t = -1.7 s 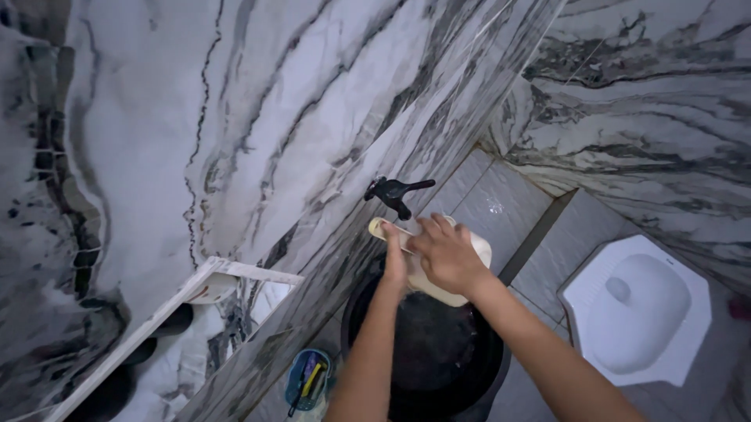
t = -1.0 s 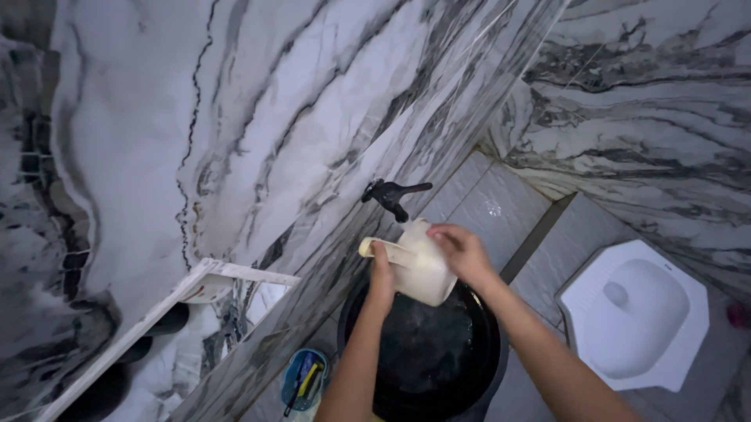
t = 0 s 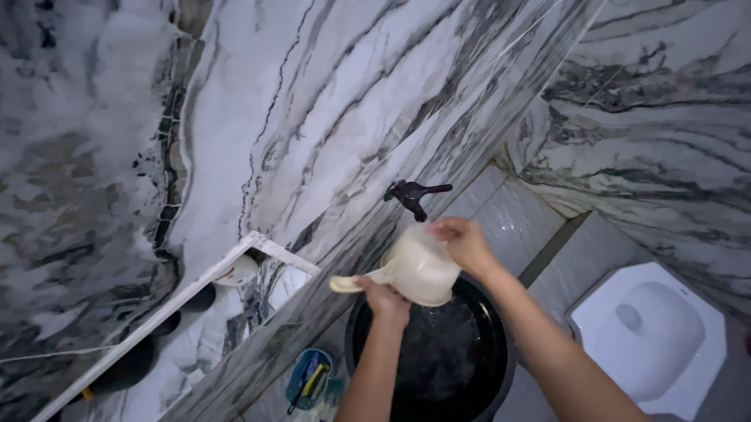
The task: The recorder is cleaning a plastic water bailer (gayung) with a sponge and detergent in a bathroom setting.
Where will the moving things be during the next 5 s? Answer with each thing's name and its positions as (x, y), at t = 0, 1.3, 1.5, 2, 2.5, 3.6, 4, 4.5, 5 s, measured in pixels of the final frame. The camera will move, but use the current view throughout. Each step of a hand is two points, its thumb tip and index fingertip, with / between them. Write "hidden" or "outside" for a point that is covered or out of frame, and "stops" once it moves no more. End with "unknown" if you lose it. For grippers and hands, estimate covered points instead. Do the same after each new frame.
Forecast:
cream plastic water bailer: (420, 267) (435, 271) (425, 267) (449, 244) (448, 255) (411, 274) (344, 333) outside outside
left hand: (357, 276)/(395, 261) (420, 235)/(428, 240) (405, 232)/(415, 238) (420, 253)/(420, 253) (406, 256)/(419, 247) (362, 283)/(376, 262) (293, 345)/(309, 321) outside outside
right hand: (440, 245)/(427, 232) (453, 266)/(450, 260) (463, 269)/(481, 247) (492, 276)/(505, 267) (497, 286)/(497, 273) (441, 245)/(446, 211) (359, 306)/(352, 283) outside outside

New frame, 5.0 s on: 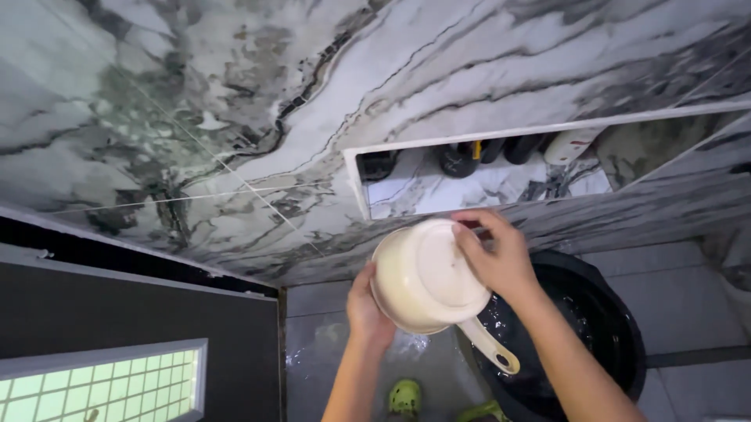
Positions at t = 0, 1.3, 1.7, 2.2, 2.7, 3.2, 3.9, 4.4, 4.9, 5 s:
cream plastic water bailer: (431, 277) (415, 260) (414, 259) (388, 256) (381, 241) (408, 254) outside outside outside outside
pink plastic scraper: hidden hidden hidden hidden hidden (437, 195) outside outside outside outside
left hand: (369, 264)/(390, 251) (379, 293)/(402, 285) (394, 294)/(405, 286) (363, 274)/(377, 265) (356, 269)/(365, 254) (385, 280)/(388, 265) (620, 301)/(652, 251) outside outside outside
right hand: (456, 230)/(456, 219) (419, 261)/(454, 210) (426, 255)/(449, 218) (400, 145)/(403, 133) (381, 106)/(372, 94) (450, 209)/(453, 203) outside outside outside outside

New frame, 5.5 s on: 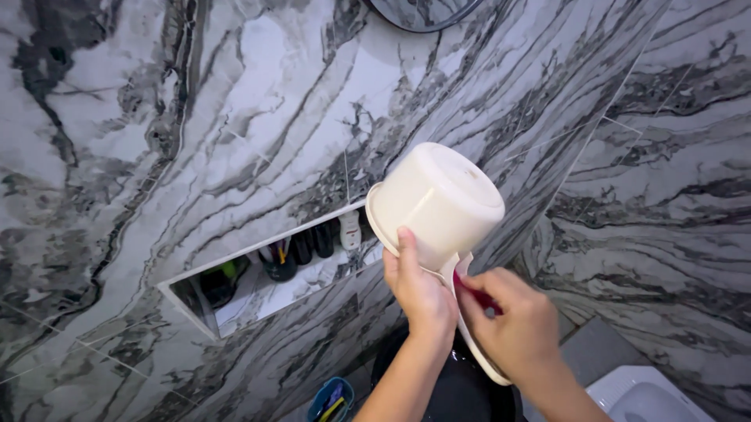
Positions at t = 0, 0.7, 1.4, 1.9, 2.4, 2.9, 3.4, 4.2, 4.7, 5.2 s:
cream plastic water bailer: (435, 207) (443, 208) (458, 196) (451, 204) (466, 198) (471, 197) (477, 185) (492, 187) (479, 192) (470, 194)
pink plastic scraper: (479, 295) (488, 284) (507, 278) (511, 296) (494, 264) (505, 280) (515, 291) (504, 262) (508, 274) (510, 296)
left hand: (398, 233)/(406, 217) (408, 234)/(414, 220) (403, 222)/(418, 206) (408, 233)/(439, 211) (417, 232)/(449, 210) (419, 232)/(446, 211) (420, 219)/(448, 200) (427, 224)/(459, 206) (422, 226)/(447, 207) (417, 224)/(444, 205)
right hand: (463, 290)/(469, 280) (480, 279)/(489, 272) (493, 277)/(500, 264) (499, 293)/(507, 284) (496, 276)/(510, 290) (499, 283)/(513, 289) (510, 291)/(524, 295) (503, 278)/(512, 279) (506, 279)/(519, 282) (507, 294)/(515, 291)

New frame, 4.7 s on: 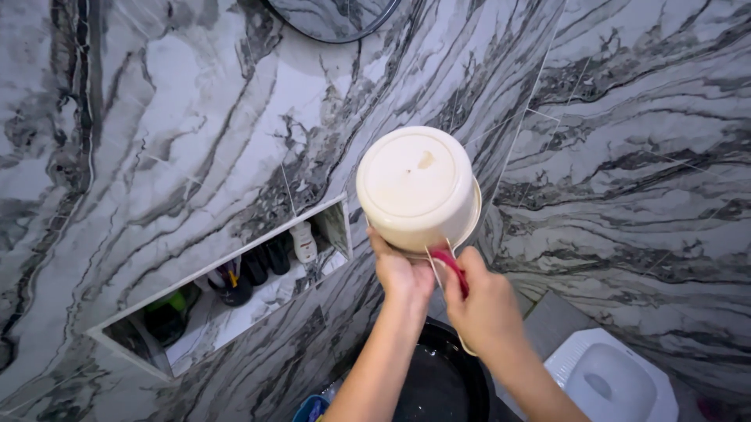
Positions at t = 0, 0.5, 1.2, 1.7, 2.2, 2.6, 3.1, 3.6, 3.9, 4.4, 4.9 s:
cream plastic water bailer: (418, 192) (411, 195) (419, 200) (442, 217) (441, 218) (449, 217) (461, 216) (465, 217) (468, 220) (457, 214) (434, 213)
pink plastic scraper: (451, 266) (455, 287) (461, 272) (463, 278) (508, 258) (485, 275) (465, 281) (472, 283) (471, 284) (472, 278) (490, 282)
left hand: (369, 232)/(392, 211) (364, 231)/(388, 208) (368, 236)/(393, 215) (381, 239)/(407, 224) (382, 237)/(407, 224) (378, 228)/(408, 219) (388, 220)/(419, 222) (391, 222)/(423, 220) (395, 220)/(427, 222) (390, 225)/(420, 219) (370, 233)/(396, 216)
right hand: (450, 271)/(461, 272) (452, 285)/(459, 280) (457, 267)/(481, 271) (447, 273)/(463, 270) (509, 262)/(502, 249) (500, 277)/(499, 271) (486, 281)/(482, 275) (491, 282)/(490, 281) (490, 281)/(484, 281) (487, 284)/(488, 285) (481, 284)/(492, 255)

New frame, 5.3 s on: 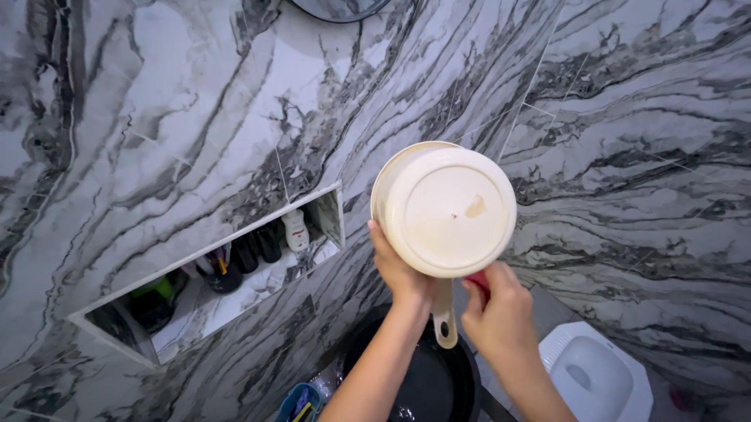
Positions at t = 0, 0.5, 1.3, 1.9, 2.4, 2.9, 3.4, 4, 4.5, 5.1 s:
cream plastic water bailer: (445, 211) (438, 218) (425, 205) (430, 214) (430, 211) (425, 220) (425, 207) (455, 214) (435, 206) (445, 211)
pink plastic scraper: (479, 281) (478, 283) (465, 273) (477, 269) (476, 271) (479, 272) (486, 272) (444, 253) (448, 250) (441, 264)
left hand: (370, 225)/(400, 213) (369, 230)/(395, 216) (362, 228)/(388, 214) (365, 231)/(390, 220) (363, 224)/(388, 211) (367, 226)/(390, 210) (367, 228)/(391, 212) (409, 228)/(434, 218) (400, 215)/(424, 213) (406, 218)/(428, 218)
right hand: (471, 283)/(475, 267) (469, 283)/(469, 266) (456, 276)/(463, 256) (470, 263)/(475, 248) (463, 267)/(469, 251) (462, 275)/(466, 258) (476, 281)/(483, 259) (468, 265)/(449, 248) (475, 266)/(450, 250) (455, 270)/(441, 255)

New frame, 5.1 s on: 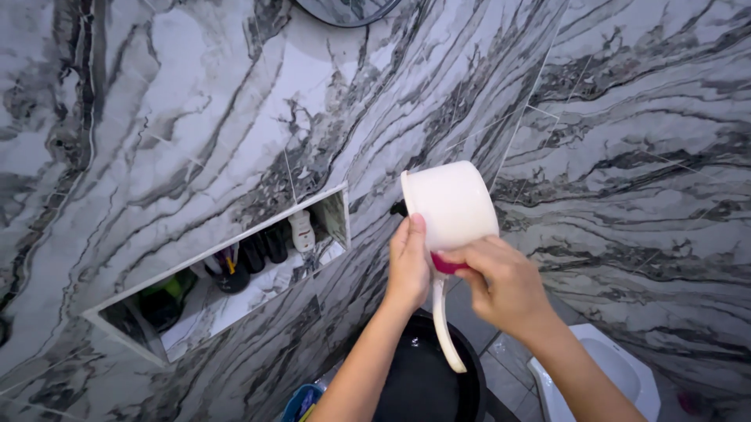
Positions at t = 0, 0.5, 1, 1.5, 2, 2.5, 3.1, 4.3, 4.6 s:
cream plastic water bailer: (451, 211) (409, 210) (415, 214) (414, 229) (382, 302) (402, 287) (405, 274) (403, 250) (418, 242)
pink plastic scraper: (447, 263) (486, 298) (464, 291) (476, 274) (452, 293) (429, 222) (435, 221) (424, 241) (443, 248)
left hand: (412, 217)/(434, 218) (427, 224)/(432, 213) (422, 235)/(434, 232) (401, 252)/(411, 240) (362, 308)/(375, 301) (381, 283)/(393, 284) (389, 269)/(396, 269) (416, 247)/(410, 249) (420, 240)/(412, 234)
right hand: (461, 268)/(447, 253) (475, 300)/(477, 275) (456, 291)/(461, 270) (485, 286)/(482, 272) (455, 284)/(450, 287) (420, 227)/(431, 223) (425, 220)/(432, 217) (414, 230)/(409, 230) (436, 233)/(430, 232)

